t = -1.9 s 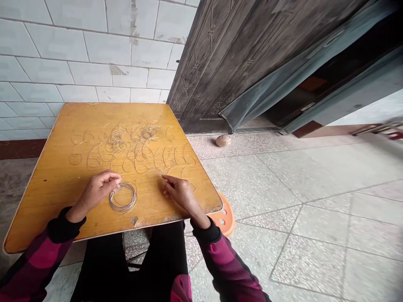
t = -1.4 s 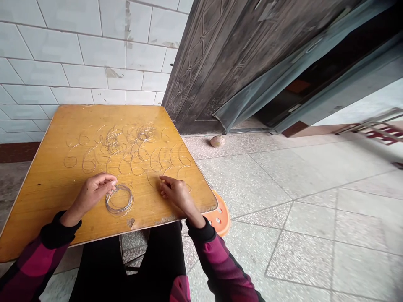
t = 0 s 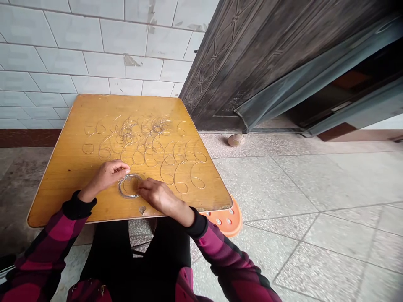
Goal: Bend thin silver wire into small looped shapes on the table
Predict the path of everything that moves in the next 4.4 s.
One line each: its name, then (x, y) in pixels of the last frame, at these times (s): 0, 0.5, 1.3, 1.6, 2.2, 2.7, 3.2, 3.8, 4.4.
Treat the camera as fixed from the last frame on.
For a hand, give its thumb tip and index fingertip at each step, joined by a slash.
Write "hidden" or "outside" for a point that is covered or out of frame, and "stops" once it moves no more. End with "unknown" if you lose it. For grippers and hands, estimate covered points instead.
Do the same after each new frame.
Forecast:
thin silver wire piece: hidden (136, 179) (150, 163) (133, 172) (124, 166) (121, 160) (126, 163) (127, 152) (128, 157)
left hand: (129, 171)/(129, 173) (129, 175)/(129, 165) (135, 195)/(130, 195) (126, 168)/(126, 171) (122, 163)/(120, 163) (102, 149)/(99, 150) (126, 164)/(126, 166) (130, 168)/(129, 168) (124, 162)/(124, 162)
right hand: (140, 192)/(138, 195) (142, 184)/(142, 185) (160, 164)/(158, 166) (141, 177)/(135, 174) (133, 178)/(130, 176) (137, 182)/(135, 184) (137, 171)/(134, 166) (144, 167)/(139, 164) (135, 165)/(131, 161)

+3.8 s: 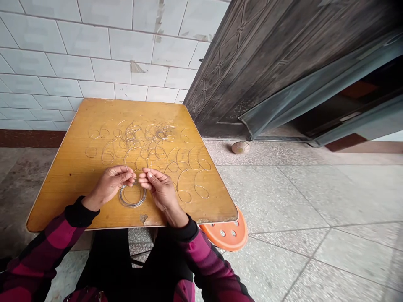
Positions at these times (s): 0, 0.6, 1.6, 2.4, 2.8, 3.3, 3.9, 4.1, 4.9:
thin silver wire piece: (131, 158) (131, 163) (134, 170) (141, 176) (141, 176) (142, 179) (165, 183) (170, 181) (167, 181)
left hand: (133, 174)/(132, 174) (128, 168)/(127, 168) (129, 171)/(131, 174) (133, 174)/(134, 180) (134, 173)/(134, 179) (135, 175)/(136, 180) (141, 195)/(140, 198) (140, 198)/(136, 203) (131, 179)/(132, 182)
right hand: (147, 174)/(143, 170) (139, 171)/(134, 167) (135, 167)/(138, 172) (140, 166)/(139, 163) (142, 166)/(140, 164) (146, 182)/(144, 179) (175, 193)/(173, 190) (178, 192)/(177, 189) (144, 204)/(141, 195)

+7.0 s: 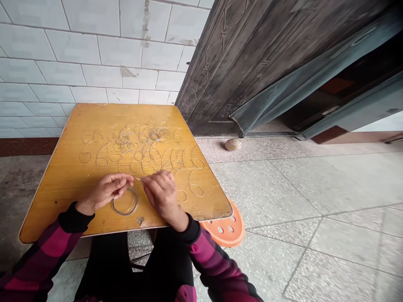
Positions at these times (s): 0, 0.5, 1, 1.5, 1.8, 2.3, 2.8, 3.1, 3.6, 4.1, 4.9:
thin silver wire piece: (137, 179) (119, 179) (117, 176) (121, 176) (121, 183) (119, 181) (118, 181) (125, 177) (132, 184) (128, 185) (127, 178)
left hand: (126, 181)/(132, 182) (115, 171)/(114, 172) (105, 161)/(100, 165) (111, 168)/(112, 167) (113, 172)/(113, 171) (110, 169)/(107, 168) (108, 164)/(104, 166) (122, 176)/(122, 174) (122, 175)/(123, 174) stops
right hand: (145, 182)/(141, 181) (133, 191)/(130, 193) (134, 193)/(132, 198) (138, 191)/(134, 193) (135, 195)/(132, 197) (134, 195)/(132, 198) (134, 194)/(132, 197) (137, 186)/(133, 188) (149, 180)/(148, 173) (147, 186)/(145, 180) (136, 177)/(131, 173)

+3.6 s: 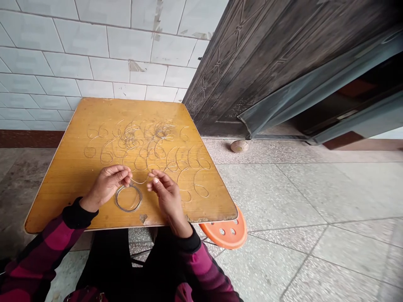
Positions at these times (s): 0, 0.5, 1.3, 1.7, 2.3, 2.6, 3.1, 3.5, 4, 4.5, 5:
thin silver wire piece: (137, 181) (134, 182) (132, 175) (135, 174) (135, 174) (135, 174) (135, 175) (136, 173) (135, 174) (156, 177) (168, 180)
left hand: (128, 172)/(128, 171) (128, 172)/(128, 171) (128, 171)/(131, 170) (130, 171)/(134, 174) (133, 173)/(134, 180) (133, 174)/(134, 179) (130, 172)/(131, 177) stops
right hand: (154, 178)/(154, 171) (153, 184)/(150, 178) (142, 174)/(136, 170) (140, 177)/(132, 173) (141, 173)/(135, 175) (140, 173)/(135, 175) (140, 176)/(139, 177) (140, 173)/(139, 175) (141, 173)/(140, 176) (162, 177)/(161, 180) (175, 186)/(173, 187)

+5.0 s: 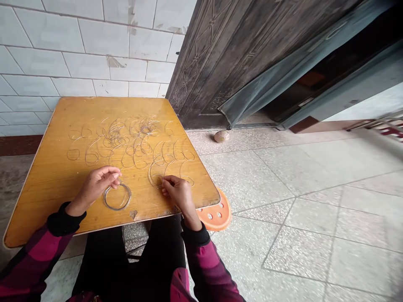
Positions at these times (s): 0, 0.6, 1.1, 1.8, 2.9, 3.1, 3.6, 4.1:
left hand: (118, 174)/(120, 174) (114, 170)/(115, 170) (113, 170)/(114, 169) (118, 178)/(119, 179) (104, 158)/(109, 156) (95, 154)/(100, 152) (98, 160)/(103, 157) (104, 163)/(108, 161)
right hand: (161, 179)/(160, 181) (127, 209)/(123, 204) (122, 204)/(123, 207) (162, 180)/(160, 179) (122, 152)/(123, 151) (112, 175)/(105, 174) (115, 151)/(110, 147) (138, 144)/(134, 142)

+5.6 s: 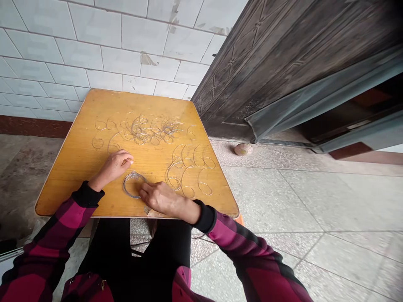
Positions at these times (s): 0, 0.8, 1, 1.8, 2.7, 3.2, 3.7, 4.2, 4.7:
thin silver wire piece: hidden (146, 166) (148, 166) (148, 166) (146, 173) (146, 169) (148, 168) (153, 165) (157, 160)
left hand: (131, 161)/(134, 162) (136, 166)/(138, 169) (138, 168)/(142, 171) (142, 178)/(142, 184) (140, 169)/(143, 172) (144, 170)/(146, 172) (140, 170)/(147, 171) (140, 171)/(145, 174) (135, 160)/(136, 164)
right hand: (144, 194)/(145, 196) (154, 174)/(154, 176) (154, 172)/(155, 172) (158, 170)/(159, 171) (154, 176)/(150, 176) (147, 176)/(143, 166) (154, 167)/(151, 168) (169, 160)/(167, 160) (187, 148)/(187, 147)

